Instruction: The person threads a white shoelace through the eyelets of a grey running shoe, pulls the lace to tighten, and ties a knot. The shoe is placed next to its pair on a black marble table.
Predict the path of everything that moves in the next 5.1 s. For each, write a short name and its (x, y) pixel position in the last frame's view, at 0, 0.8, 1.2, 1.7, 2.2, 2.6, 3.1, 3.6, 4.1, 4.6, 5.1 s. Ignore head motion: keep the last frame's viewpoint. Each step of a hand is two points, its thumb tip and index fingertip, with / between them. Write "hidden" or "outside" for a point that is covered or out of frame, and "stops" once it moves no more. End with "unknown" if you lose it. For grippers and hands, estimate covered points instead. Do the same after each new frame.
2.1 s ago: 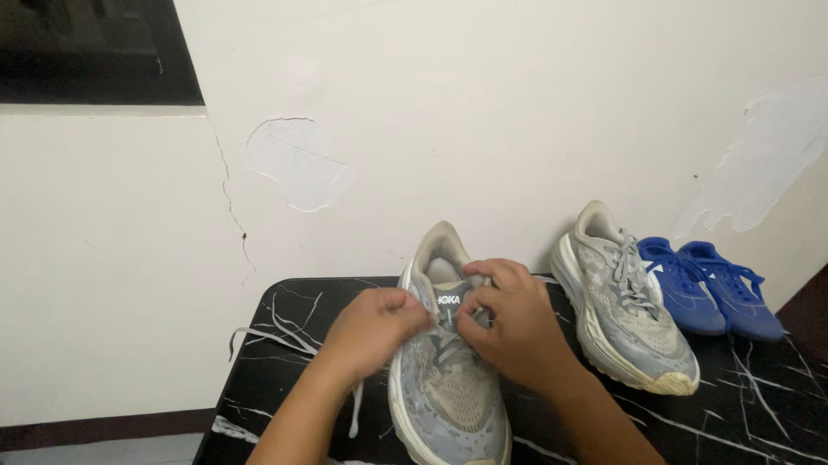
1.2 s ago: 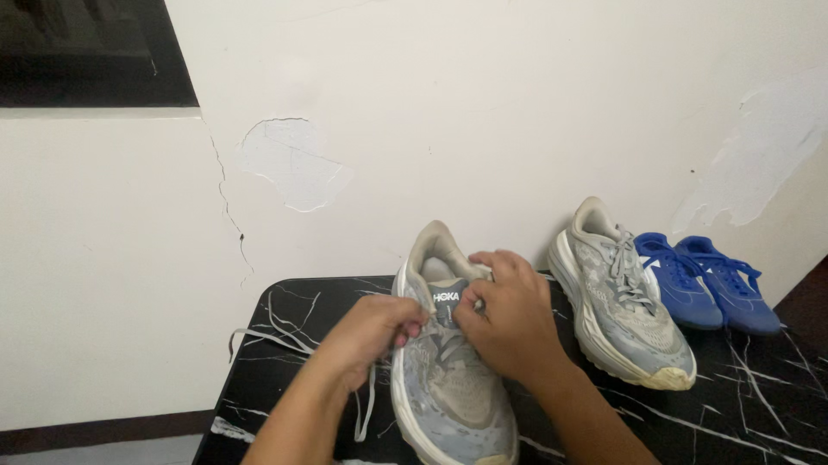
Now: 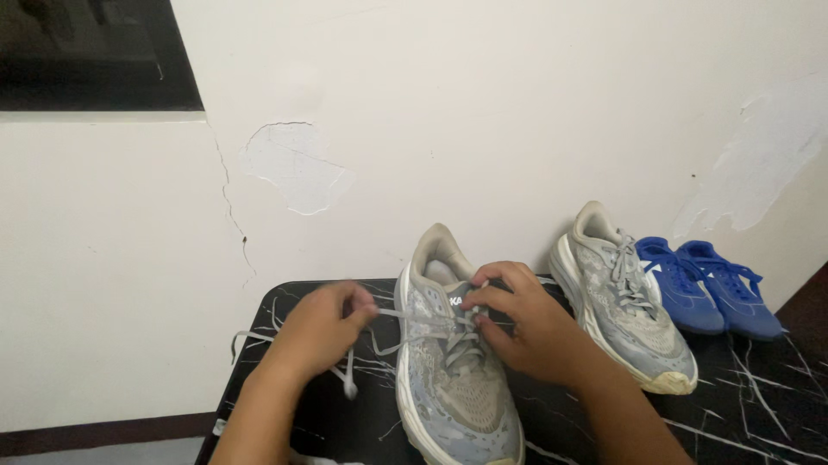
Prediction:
white shoelace: (388, 316) (433, 327) (432, 336) (386, 330) (382, 315) (446, 314) (418, 299) (466, 309) (457, 322) (454, 329) (456, 332)
left hand: (375, 307)/(366, 301) (427, 311)/(433, 302) (424, 350)/(419, 340) (398, 284)/(400, 267) (463, 350)/(491, 353) (448, 323)/(467, 291) (376, 258)/(376, 276) (461, 304)/(472, 294) (458, 315)/(461, 289) (452, 317)/(454, 311) (452, 319)/(448, 310)
right hand: (482, 327)/(469, 308) (473, 297)/(460, 288) (475, 295)/(459, 285) (476, 299)/(463, 288) (458, 360)/(436, 316) (481, 311)/(472, 317) (627, 230)/(592, 252) (490, 298)/(476, 301) (473, 316)/(474, 306) (465, 326)/(455, 286) (476, 315)/(464, 284)

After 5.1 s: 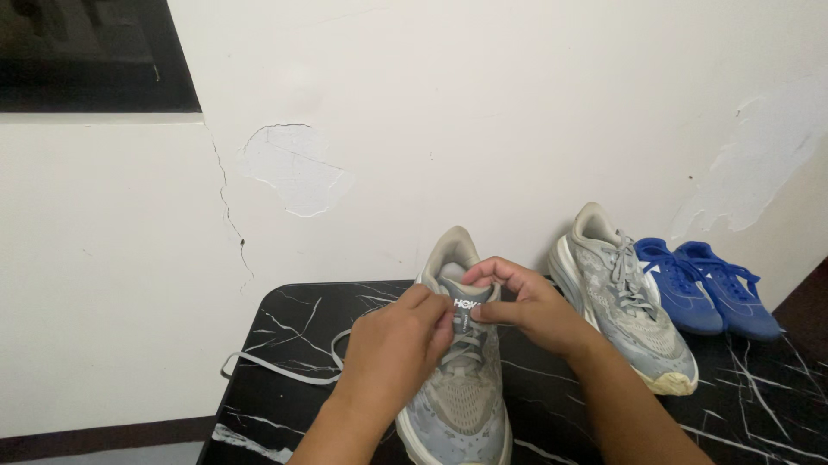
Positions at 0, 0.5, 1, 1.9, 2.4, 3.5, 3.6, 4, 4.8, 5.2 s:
white shoelace: (457, 332) (459, 331) (460, 332) (460, 330) (459, 329) (475, 308) (471, 314) (473, 315) (470, 318) (477, 322)
left hand: (452, 318)/(448, 310) (452, 327)/(453, 318) (458, 323)/(449, 325) (452, 320)/(455, 323) (452, 320)/(453, 322) (479, 309)/(478, 296) (468, 306)/(470, 291) (470, 309)/(469, 300) (457, 308)/(470, 312) (467, 313)/(473, 310)
right hand: (476, 314)/(464, 284) (479, 313)/(474, 286) (476, 315)/(480, 290) (475, 330)/(480, 315) (476, 332)/(469, 321) (491, 299)/(486, 290) (488, 318)/(476, 287) (489, 318)/(488, 306) (489, 309)/(483, 300) (490, 334)/(496, 319)

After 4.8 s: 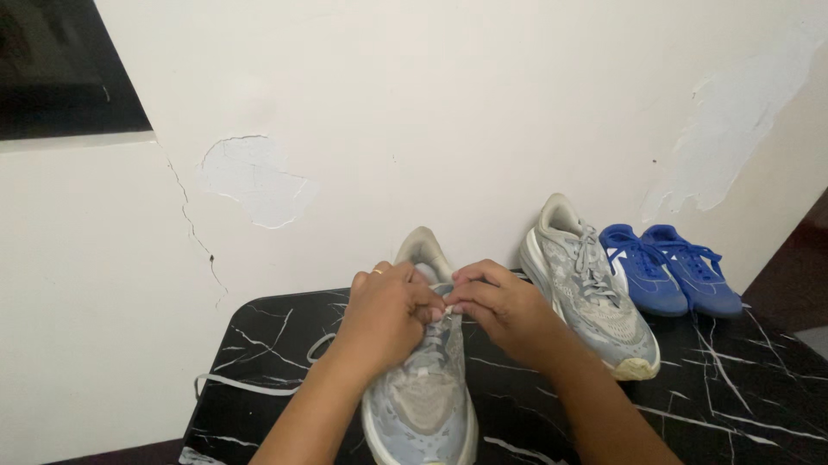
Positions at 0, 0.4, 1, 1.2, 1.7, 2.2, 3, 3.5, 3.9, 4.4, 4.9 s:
white shoelace: (442, 318) (450, 321) (460, 309) (476, 308) (440, 323) (454, 311) (451, 315) (454, 312) (462, 308) (451, 318) (434, 316)
left hand: (430, 309)/(442, 312) (439, 313)/(445, 310) (430, 348)/(438, 288) (420, 342)/(436, 290) (399, 321)/(399, 322) (395, 328)/(389, 330) (395, 315)/(390, 317) (386, 318)/(377, 326) (379, 324)/(369, 334) (397, 313)/(395, 295) (411, 302)/(424, 280)
right hand: (461, 308)/(455, 299) (463, 332)/(468, 317) (552, 250)/(553, 262) (686, 216)/(689, 232) (462, 307)/(470, 319) (618, 229)/(603, 249) (484, 312)/(483, 308) (640, 236)/(631, 257) (785, 241)/(779, 243) (648, 214)/(642, 185) (449, 306)/(440, 295)

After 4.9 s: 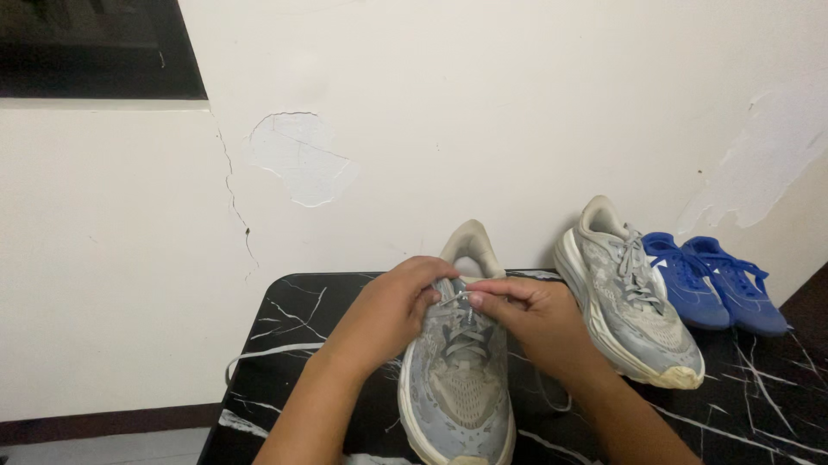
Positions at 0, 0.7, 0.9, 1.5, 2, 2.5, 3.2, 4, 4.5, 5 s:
grey HOKA running shoe: (458, 351) (466, 351) (474, 345) (466, 342) (466, 344) (471, 339) (464, 342) (461, 343) (466, 344) (454, 351)
white shoelace: (462, 310) (453, 306) (451, 302) (450, 298) (453, 307) (468, 305) (434, 294) (465, 311) (447, 304) (443, 311)
left hand: (441, 294)/(455, 273) (436, 295)/(438, 289) (436, 292)/(437, 283) (432, 281)/(440, 276) (441, 296)/(448, 287) (455, 299)/(460, 281) (390, 255)/(401, 252) (440, 291)/(438, 284) (407, 287)/(409, 291) (433, 306)/(435, 307)
right hand: (477, 301)/(468, 290) (462, 299)/(456, 284) (467, 297)/(463, 281) (460, 293)/(452, 290) (462, 304)/(454, 298) (473, 299)/(461, 291) (442, 321)/(448, 260) (464, 326)/(483, 308) (480, 312)/(473, 296) (605, 339)/(620, 306)

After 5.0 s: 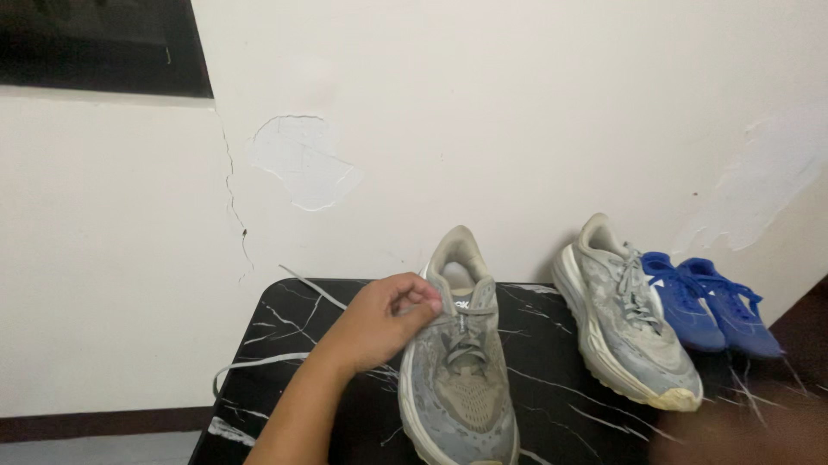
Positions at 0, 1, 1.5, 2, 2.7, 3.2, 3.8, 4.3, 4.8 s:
white shoelace: (446, 314) (438, 305) (457, 317) (453, 305) (450, 301) (429, 307) (467, 314) (459, 315) (456, 307)
left hand: (437, 308)/(438, 309) (418, 283)/(423, 300) (451, 304)/(447, 297) (441, 290)/(438, 312) (449, 290)/(446, 312) (400, 297)/(399, 308) (459, 318)/(461, 298) (450, 300)/(450, 317) (442, 285)/(440, 305)
right hand: (613, 348)/(630, 316) (645, 349)/(652, 323) (474, 323)/(474, 306) (471, 293)/(468, 303) (464, 292)/(463, 301) (501, 312)/(476, 295) (485, 326)/(477, 303) (470, 292)/(468, 306) (469, 297)/(467, 306)

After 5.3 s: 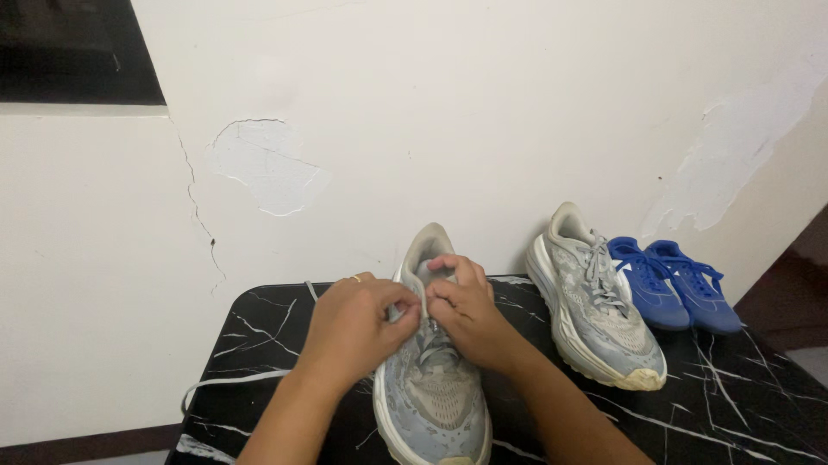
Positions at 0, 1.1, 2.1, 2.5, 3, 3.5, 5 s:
white shoelace: (422, 318) (399, 304) (356, 300) (396, 303) (392, 285) (440, 298) (442, 305)
left hand: (416, 308)/(412, 303) (381, 278)/(369, 276) (240, 267)/(242, 271) (396, 288)/(411, 275) (303, 263)/(320, 251) (431, 286)/(437, 268) (431, 293)/(432, 289)
right hand: (432, 304)/(428, 309) (459, 292)/(451, 285) (463, 300)/(450, 289) (448, 308)/(437, 260) (486, 286)/(472, 277) (461, 297)/(455, 285) (461, 293)/(450, 285)

